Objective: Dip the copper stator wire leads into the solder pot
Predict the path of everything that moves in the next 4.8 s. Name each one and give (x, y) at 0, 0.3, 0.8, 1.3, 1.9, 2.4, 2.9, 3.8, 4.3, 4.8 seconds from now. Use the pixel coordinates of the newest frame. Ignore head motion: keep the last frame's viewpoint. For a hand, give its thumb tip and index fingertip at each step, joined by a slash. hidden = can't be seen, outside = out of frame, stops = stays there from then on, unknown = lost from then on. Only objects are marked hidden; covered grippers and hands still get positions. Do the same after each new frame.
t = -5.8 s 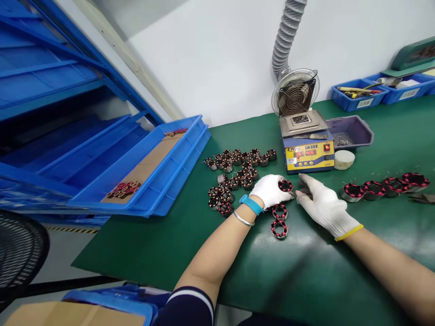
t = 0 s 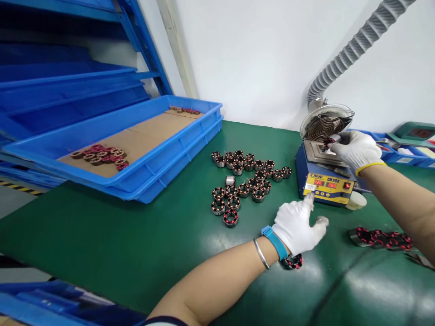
red and black copper-wound stator: (330, 143) (327, 146) (328, 145) (364, 141) (402, 197) outside outside hidden hidden hidden
red and black copper-wound stator: hidden hidden hidden hidden hidden (288, 211) (300, 208) (312, 201) (314, 202) (317, 202)
left hand: (325, 220)/(313, 195) (325, 221)/(313, 197) (325, 221)/(314, 197) (322, 221)/(314, 198) (319, 216)/(306, 200) (293, 215)/(290, 206) (303, 219)/(303, 202) (303, 207)/(301, 210) (311, 196)/(303, 203) (317, 202)/(307, 199)
right hand: (328, 146)/(335, 143) (326, 149)/(332, 146) (326, 147)/(332, 144) (359, 143)/(357, 140) unknown

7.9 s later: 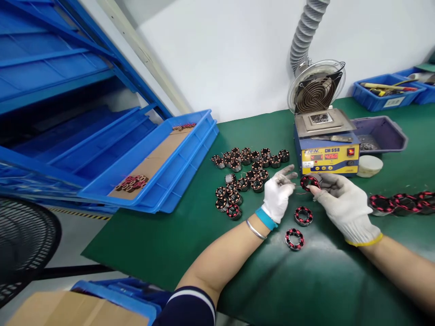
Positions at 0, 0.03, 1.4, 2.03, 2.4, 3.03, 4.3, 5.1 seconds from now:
red and black copper-wound stator: (310, 183) (311, 182) (318, 176) (331, 120) (337, 92) (332, 94) (329, 105) (323, 104)
left hand: (297, 183)/(291, 184) (295, 181)/(289, 184) (291, 175)/(290, 181) (292, 173)/(293, 176) (313, 185)/(311, 189) (315, 186)/(311, 189) (311, 184)/(300, 164) (309, 182)/(303, 166)
right hand: (308, 186)/(315, 178) (309, 185)/(317, 177) (315, 182)/(323, 172) unknown

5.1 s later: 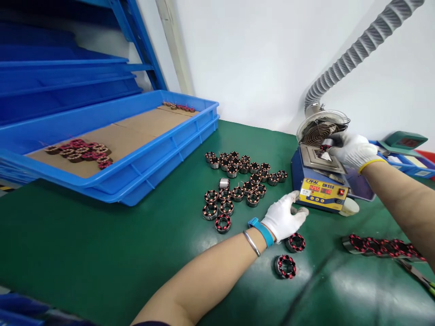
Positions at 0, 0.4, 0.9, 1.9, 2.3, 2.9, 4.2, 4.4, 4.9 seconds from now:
red and black copper-wound stator: (327, 145) (324, 149) (325, 148) (370, 223) (396, 266) stops
red and black copper-wound stator: (295, 242) (295, 242) (295, 242) (295, 242) (297, 241) (297, 228) (317, 230) (314, 225) (314, 227)
left hand: (306, 210)/(300, 192) (305, 209)/(300, 192) (305, 209)/(300, 192) (301, 214)/(294, 201) (294, 242)/(295, 230) (305, 242)/(295, 229) (317, 227)/(304, 226) (307, 205)/(298, 216) (304, 200)/(307, 228)

